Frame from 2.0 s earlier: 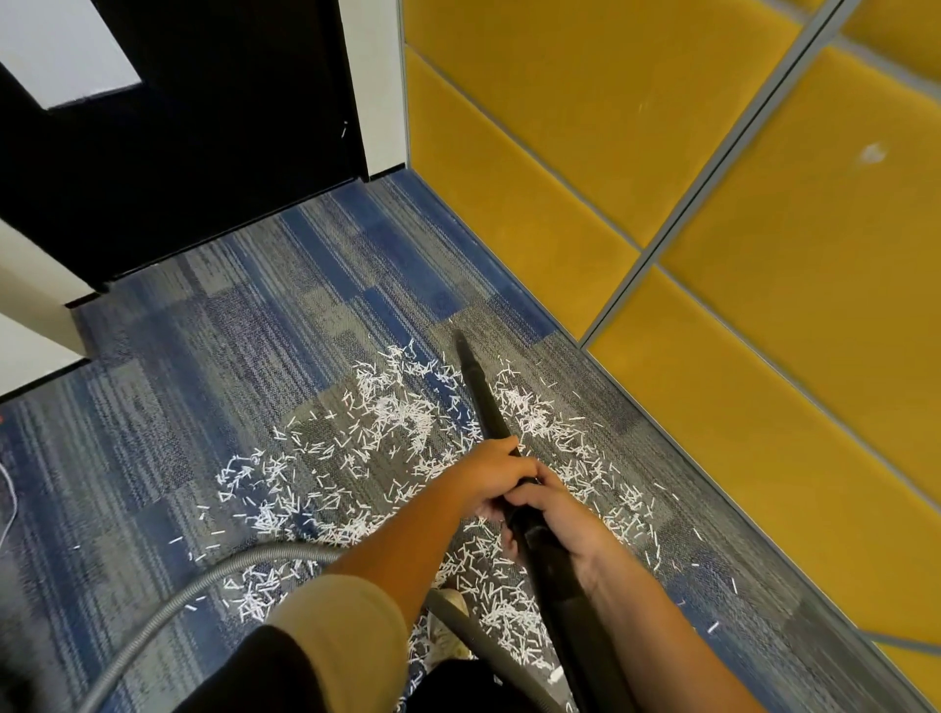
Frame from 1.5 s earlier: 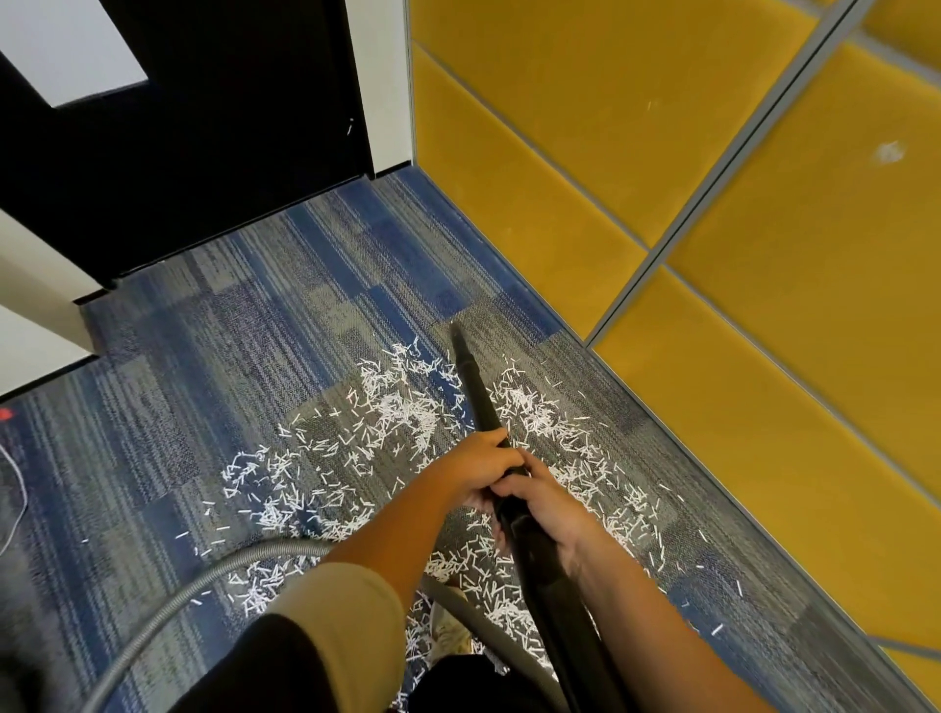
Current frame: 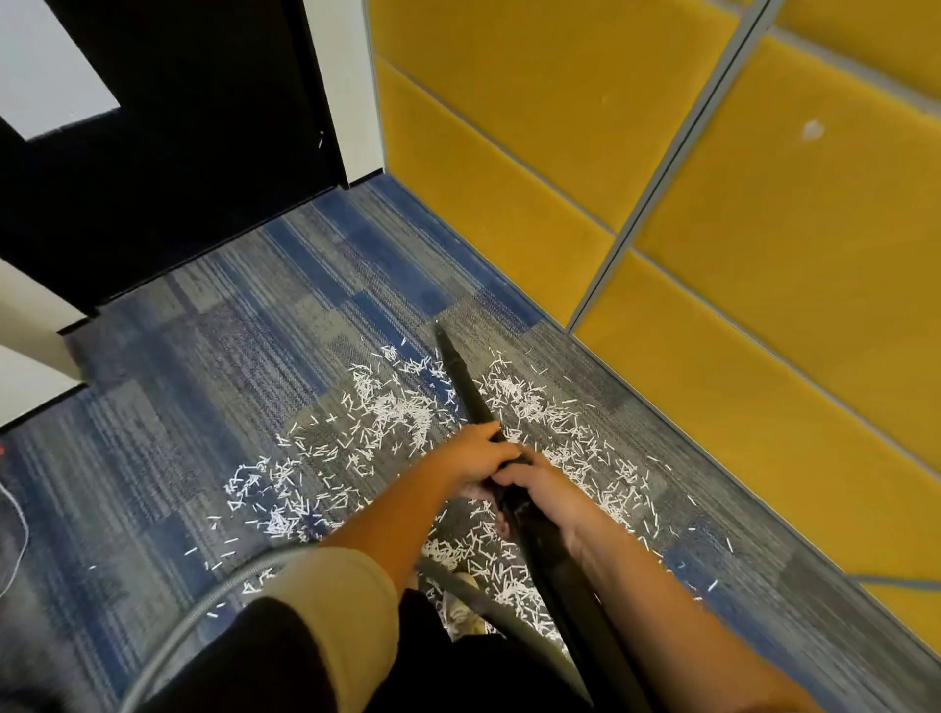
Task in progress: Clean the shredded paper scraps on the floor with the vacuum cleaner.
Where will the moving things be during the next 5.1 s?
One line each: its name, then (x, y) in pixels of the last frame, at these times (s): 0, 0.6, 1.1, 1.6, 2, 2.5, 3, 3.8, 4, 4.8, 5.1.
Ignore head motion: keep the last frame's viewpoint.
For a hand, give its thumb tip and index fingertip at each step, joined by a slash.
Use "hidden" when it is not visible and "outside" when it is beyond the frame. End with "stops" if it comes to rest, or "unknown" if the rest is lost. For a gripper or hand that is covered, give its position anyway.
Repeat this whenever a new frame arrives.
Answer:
black vacuum wand with grey hose: (518, 507) (469, 455) (455, 486) (473, 515) (469, 510) (441, 508) (404, 503) (377, 536) (400, 586) (456, 641) (477, 639)
left hand: (520, 451)/(514, 441) (477, 404)/(469, 386) (457, 441)/(449, 418) (472, 461)/(462, 439) (466, 448)/(459, 434) (442, 446)/(435, 428) (405, 441)/(400, 431) (377, 472)/(373, 471) (399, 520)/(392, 516) (453, 561)/(446, 549) (480, 561)/(472, 551)
right hand: (490, 482)/(493, 453) (445, 424)/(449, 406) (424, 462)/(426, 440) (442, 491)/(440, 469) (435, 481)/(435, 460) (406, 481)/(407, 456) (363, 474)/(370, 451) (335, 513)/(338, 487) (360, 565)/(364, 531) (422, 623)/(418, 582) (445, 615)/(446, 580)

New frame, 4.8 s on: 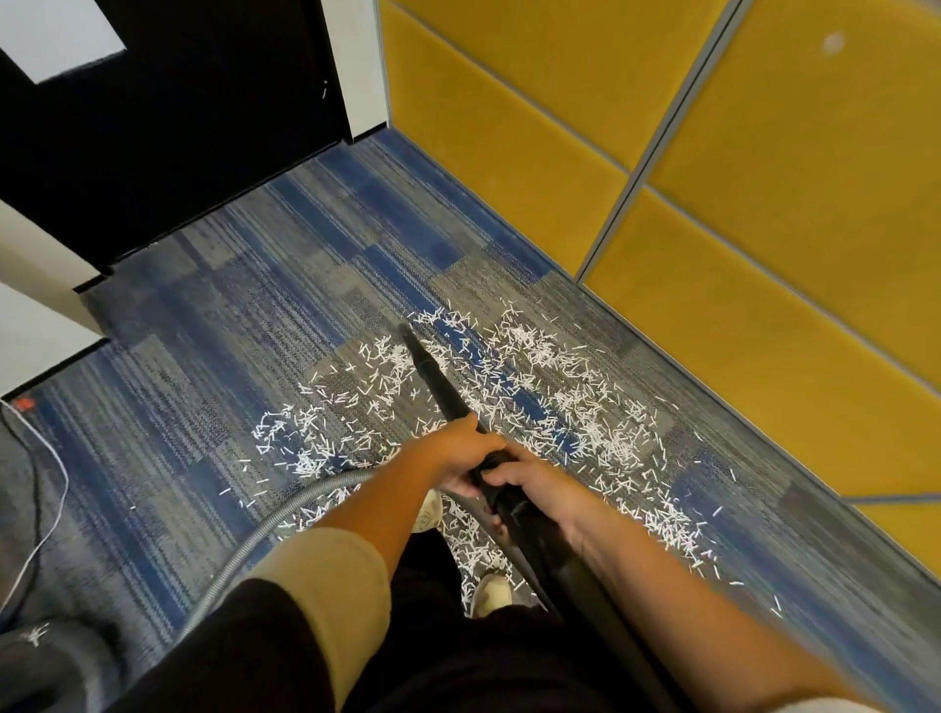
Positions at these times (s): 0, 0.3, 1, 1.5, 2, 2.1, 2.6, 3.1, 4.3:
black vacuum wand with grey hose: (512, 503) (530, 501) (548, 482) (524, 469) (519, 474) (527, 469) (527, 449) (509, 459) (541, 603)
left hand: (503, 442)/(493, 437) (526, 442)/(517, 438) (551, 422)/(537, 421) (523, 411)/(512, 411) (515, 415)/(504, 415) (524, 411)/(512, 411) (528, 392)/(515, 395) (505, 402)/(493, 406) (533, 525)/(520, 534)
right hand: (484, 482)/(476, 452) (504, 475)/(501, 450) (527, 449)/(530, 425) (501, 439)/(498, 416) (496, 445)/(490, 422) (504, 441)/(498, 417) (505, 420)/(503, 399) (482, 434)/(480, 411) (513, 585)/(508, 567)

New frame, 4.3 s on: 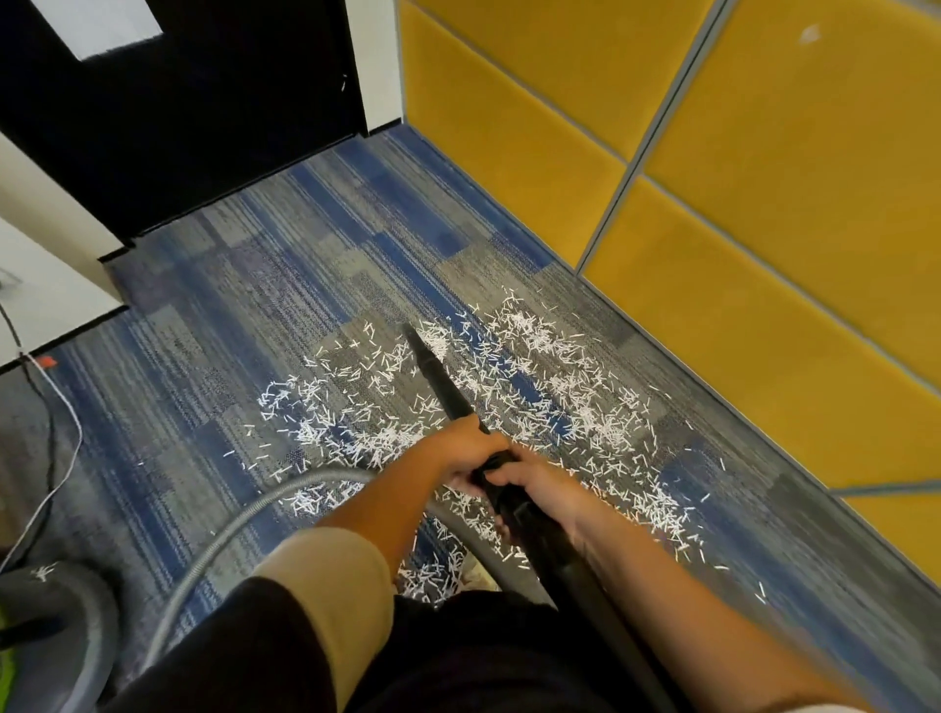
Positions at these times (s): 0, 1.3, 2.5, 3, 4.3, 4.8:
black vacuum wand with grey hose: (512, 503) (458, 588) (462, 596) (470, 546) (459, 510) (405, 534)
left hand: (510, 442)/(496, 448) (472, 517)/(460, 519) (480, 527)/(466, 517) (479, 482)/(469, 483) (456, 447)/(461, 445) (403, 468)/(406, 468)
right hand: (485, 481)/(483, 466) (434, 559)/(437, 530) (436, 567)/(439, 536) (444, 518)/(445, 488) (432, 485)/(434, 462) (371, 515)/(373, 489)

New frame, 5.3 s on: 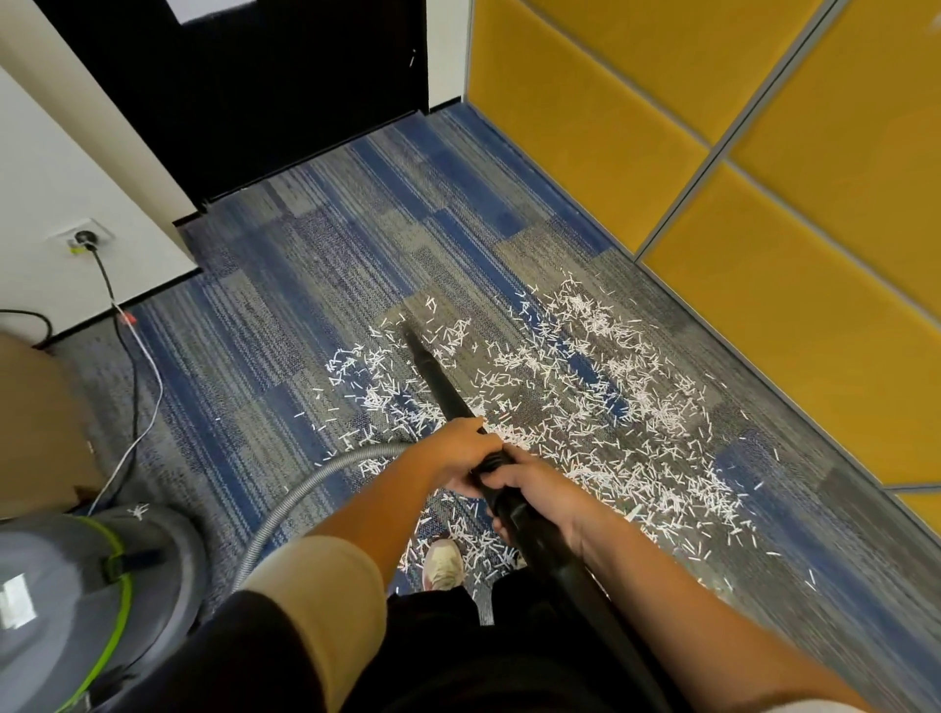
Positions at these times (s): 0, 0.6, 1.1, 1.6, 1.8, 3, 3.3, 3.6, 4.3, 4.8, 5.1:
black vacuum wand with grey hose: (509, 506) (457, 542) (469, 518) (512, 489) (502, 488) (555, 444) (551, 429) (577, 417) (529, 477) (507, 514) (499, 534)
left hand: (499, 444)/(496, 449) (454, 486)/(453, 490) (458, 463)/(454, 463) (502, 428)/(502, 423) (503, 427)/(498, 427) (550, 397)/(553, 393) (543, 383)/(543, 376) (569, 377)/(570, 367) (507, 416)/(505, 424) (482, 458)/(477, 469) (473, 475)/(471, 490)
right hand: (482, 484)/(480, 462) (428, 525)/(420, 502) (440, 503)/(434, 478) (488, 470)/(481, 447) (478, 468)/(472, 447) (532, 425)/(521, 405) (529, 411)/(518, 394) (553, 398)/(543, 375) (505, 463)/(492, 438) (477, 506)/(460, 472) (467, 532)/(454, 500)

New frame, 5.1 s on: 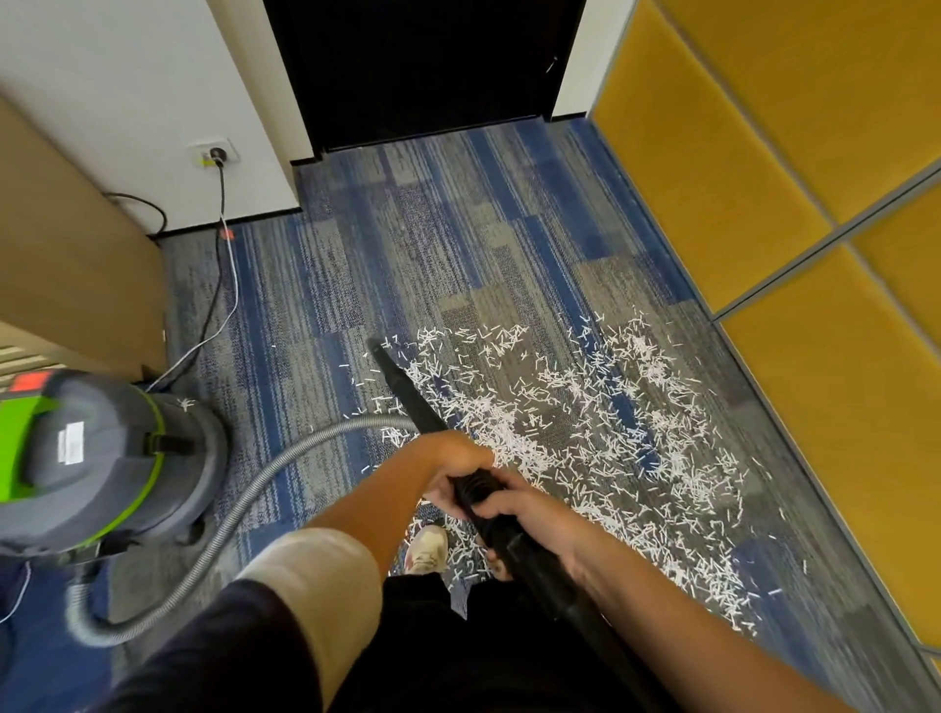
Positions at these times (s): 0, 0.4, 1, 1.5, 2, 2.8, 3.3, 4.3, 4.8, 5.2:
black vacuum wand with grey hose: (500, 531) (490, 541) (511, 536) (527, 535) (547, 536) (570, 532) (572, 546) (598, 556) (627, 557) (639, 557)
left hand: (491, 469)/(485, 483) (482, 485)/(476, 500) (494, 479)/(485, 494) (518, 480)/(504, 492) (529, 482)/(516, 492) (556, 476)/(544, 479) (557, 486)/(540, 494) (584, 487)/(588, 508) (614, 483)/(620, 502) (629, 482)/(615, 490)
right hand: (472, 516)/(469, 483) (457, 525)/(455, 499) (477, 519)/(468, 496) (495, 514)/(484, 489) (518, 512)/(508, 492) (543, 506)/(535, 484) (546, 516)/(538, 493) (575, 526)/(567, 500) (608, 520)/(612, 480) (625, 520)/(627, 481)

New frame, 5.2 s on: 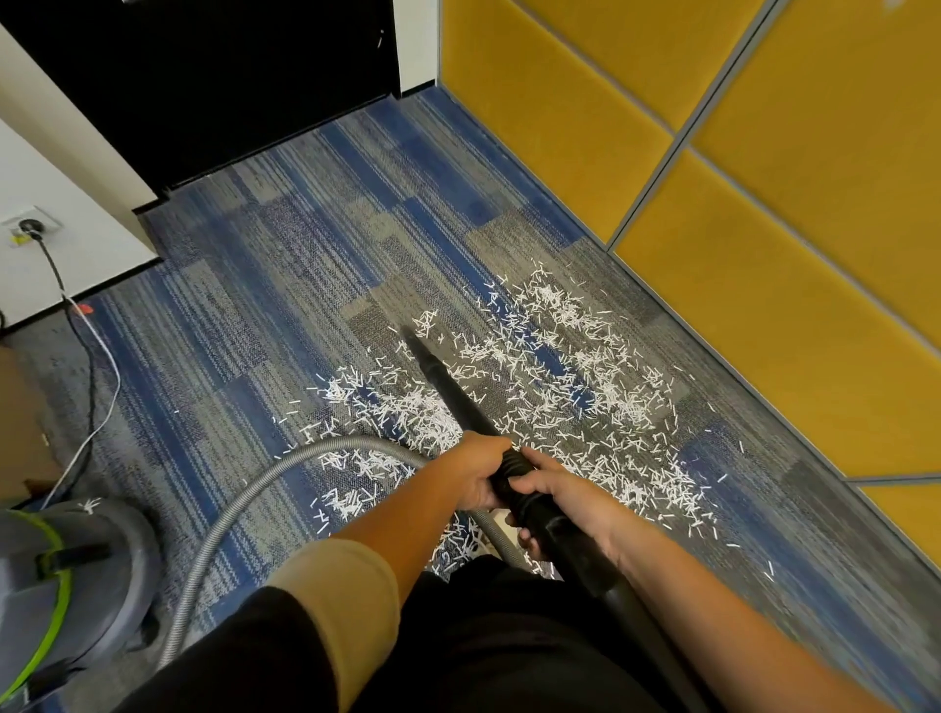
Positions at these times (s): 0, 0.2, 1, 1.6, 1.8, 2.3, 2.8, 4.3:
black vacuum wand with grey hose: (537, 510) (531, 509) (570, 497) (575, 485) (584, 478) (570, 467) (601, 466) (639, 422)
left hand: (513, 442)/(506, 453) (505, 446)/(505, 460) (545, 434)/(549, 448) (548, 421)/(543, 432) (555, 414)/(546, 424) (539, 409)/(530, 418) (578, 403)/(557, 404) (638, 386)/(611, 368)
right hand: (508, 482)/(511, 441) (503, 483)/(503, 443) (545, 469)/(541, 434) (548, 457)/(539, 426) (558, 448)/(553, 415) (544, 440)/(534, 411) (581, 437)/(574, 407) (623, 397)/(625, 388)

